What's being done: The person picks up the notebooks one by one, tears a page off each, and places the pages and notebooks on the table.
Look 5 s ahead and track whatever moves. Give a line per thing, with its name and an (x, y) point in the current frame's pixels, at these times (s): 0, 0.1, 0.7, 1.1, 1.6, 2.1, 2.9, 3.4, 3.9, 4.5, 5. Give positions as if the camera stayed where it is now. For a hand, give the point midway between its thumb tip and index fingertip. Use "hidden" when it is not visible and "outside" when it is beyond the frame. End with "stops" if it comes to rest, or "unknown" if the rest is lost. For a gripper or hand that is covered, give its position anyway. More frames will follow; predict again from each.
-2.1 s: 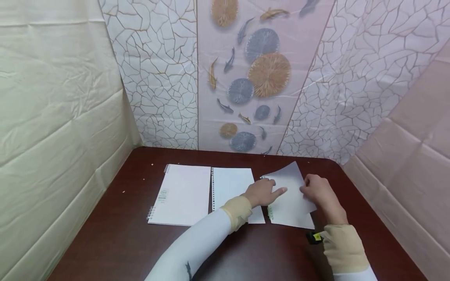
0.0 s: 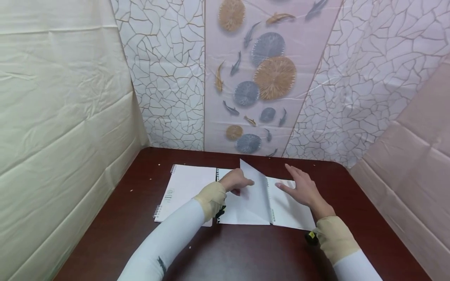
left hand: (253, 183) (251, 184) (246, 191) (244, 191) (241, 193) (279, 193) unknown
right hand: (285, 174) (286, 176) (290, 186) (293, 188) (294, 188) (294, 189) (292, 185) (308, 180) (301, 186) stops

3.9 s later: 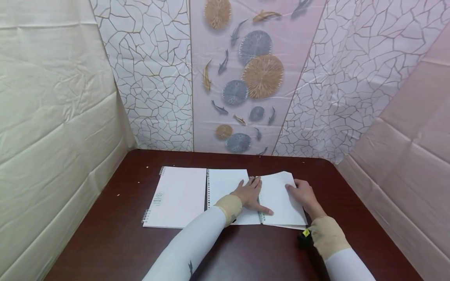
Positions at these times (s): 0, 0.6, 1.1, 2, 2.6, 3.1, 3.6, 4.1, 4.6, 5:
small white page with clipped corner: (281, 199) (281, 201) (282, 202) (282, 199) (287, 200) (295, 197) (304, 182) (317, 181) (325, 194) (326, 201)
right hand: (291, 183) (291, 185) (292, 185) (298, 181) (303, 188) (312, 185) (319, 168) (332, 168) (340, 182) (342, 188)

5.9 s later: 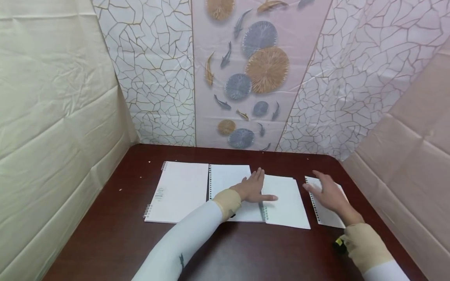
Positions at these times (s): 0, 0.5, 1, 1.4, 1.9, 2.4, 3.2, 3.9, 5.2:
left hand: (272, 183) (243, 176) (236, 177) (235, 179) (236, 179) (236, 178) (232, 172) (255, 169) (294, 205)
right hand: (312, 177) (290, 195) (288, 196) stops

